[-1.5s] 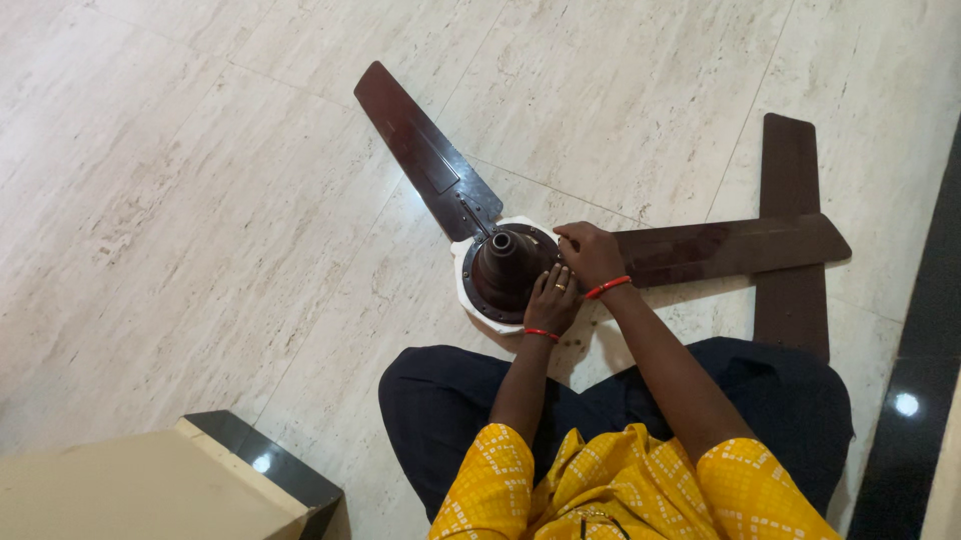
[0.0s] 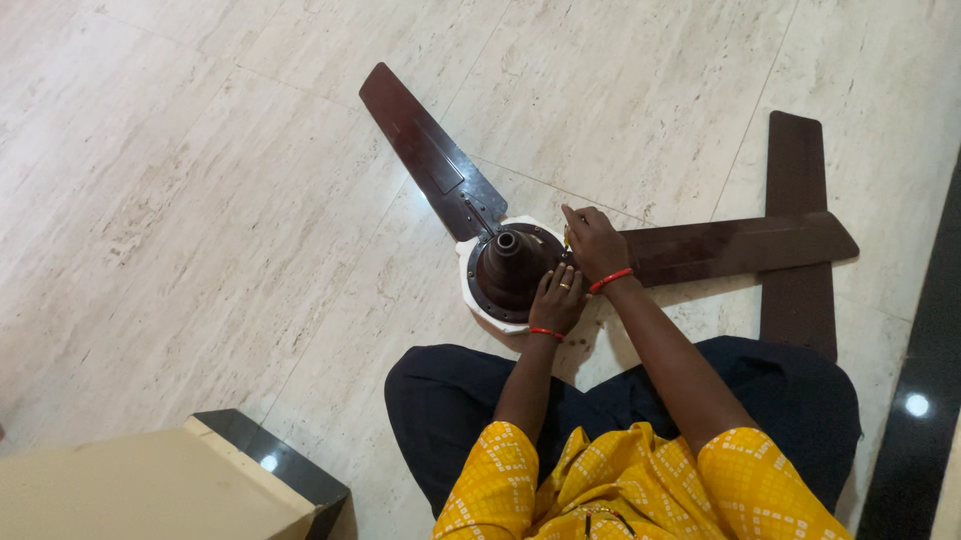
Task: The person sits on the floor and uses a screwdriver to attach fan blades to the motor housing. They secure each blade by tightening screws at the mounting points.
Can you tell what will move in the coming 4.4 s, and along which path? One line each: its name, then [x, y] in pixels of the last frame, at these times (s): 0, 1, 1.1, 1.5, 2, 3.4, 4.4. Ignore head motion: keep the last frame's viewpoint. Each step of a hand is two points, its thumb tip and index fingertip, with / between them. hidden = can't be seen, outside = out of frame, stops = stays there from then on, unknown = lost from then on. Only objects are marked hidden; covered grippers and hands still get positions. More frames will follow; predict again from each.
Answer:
right hand: [566, 227]/[563, 207] [565, 224]/[575, 215] [569, 221]/[570, 210] [571, 225]/[572, 212] [560, 230]/[576, 220] [571, 226]/[597, 226] [568, 222]/[589, 222]

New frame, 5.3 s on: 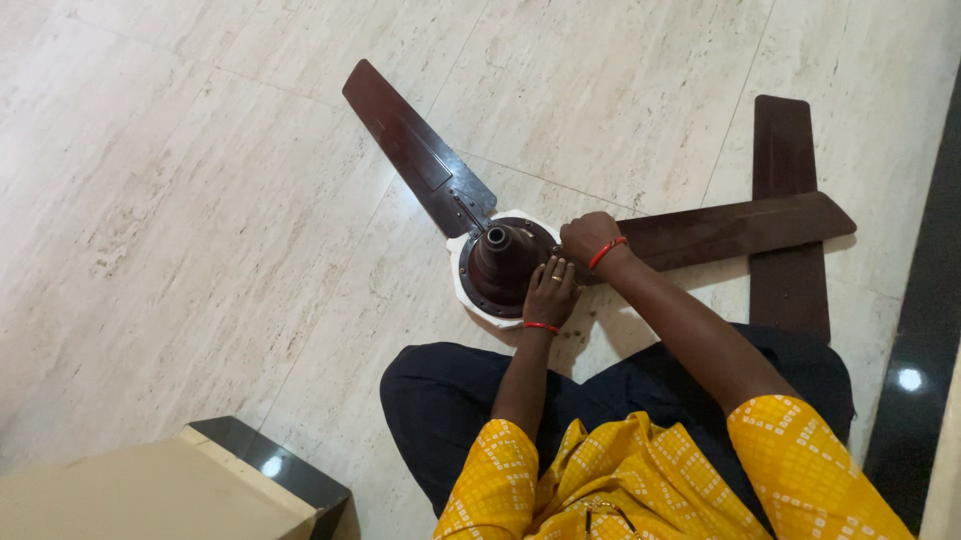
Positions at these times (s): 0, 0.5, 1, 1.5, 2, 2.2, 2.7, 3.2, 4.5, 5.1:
yellow-handled screwdriver: hidden hidden hidden hidden [579, 258] [641, 240] [683, 291] [624, 304] [634, 294] [631, 296]
left hand: [582, 284]/[571, 260] [580, 283]/[569, 260] [579, 282]/[568, 263] [580, 280]/[570, 263] [583, 282]/[571, 257] [581, 276]/[570, 250] [602, 298]/[616, 287] [622, 308]/[613, 307] [616, 291]/[616, 293] [610, 301]/[604, 310]
right hand: [570, 242]/[576, 241] [564, 245]/[569, 234] [563, 240]/[567, 241] [558, 236]/[560, 236] [583, 262]/[595, 261] [646, 258]/[643, 261] [661, 293]/[678, 299] [610, 311]/[626, 307] [613, 296]/[625, 309] [610, 311]/[608, 307]

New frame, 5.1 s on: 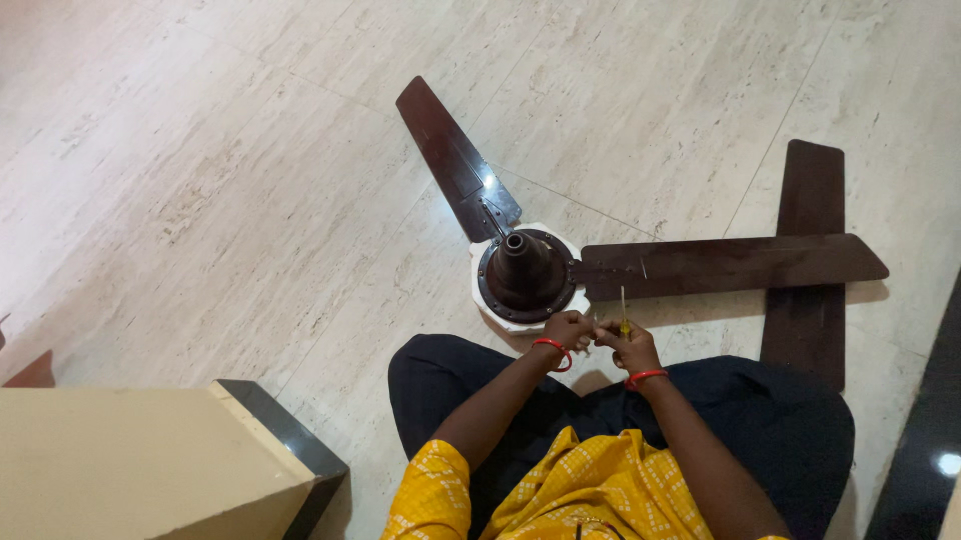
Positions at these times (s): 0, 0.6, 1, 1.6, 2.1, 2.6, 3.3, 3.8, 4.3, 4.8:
yellow-handled screwdriver: [625, 320] [630, 319] [679, 315] [683, 305] [667, 328] [636, 296] [588, 268] [582, 270] stops
left hand: [602, 321]/[596, 330] [611, 317]/[602, 330] [606, 342]/[589, 332] [613, 361]/[590, 342] [615, 341]/[600, 340] [600, 305]/[596, 300] [524, 259]/[526, 252] [537, 265]/[540, 262] [566, 284]/[548, 249] [568, 290]/[550, 252]
right hand: [601, 332]/[602, 328] [610, 319]/[609, 323] [650, 297]/[656, 299] [649, 293]/[657, 299] [652, 309]/[646, 312] [611, 312]/[613, 305] [585, 277]/[585, 275] stops

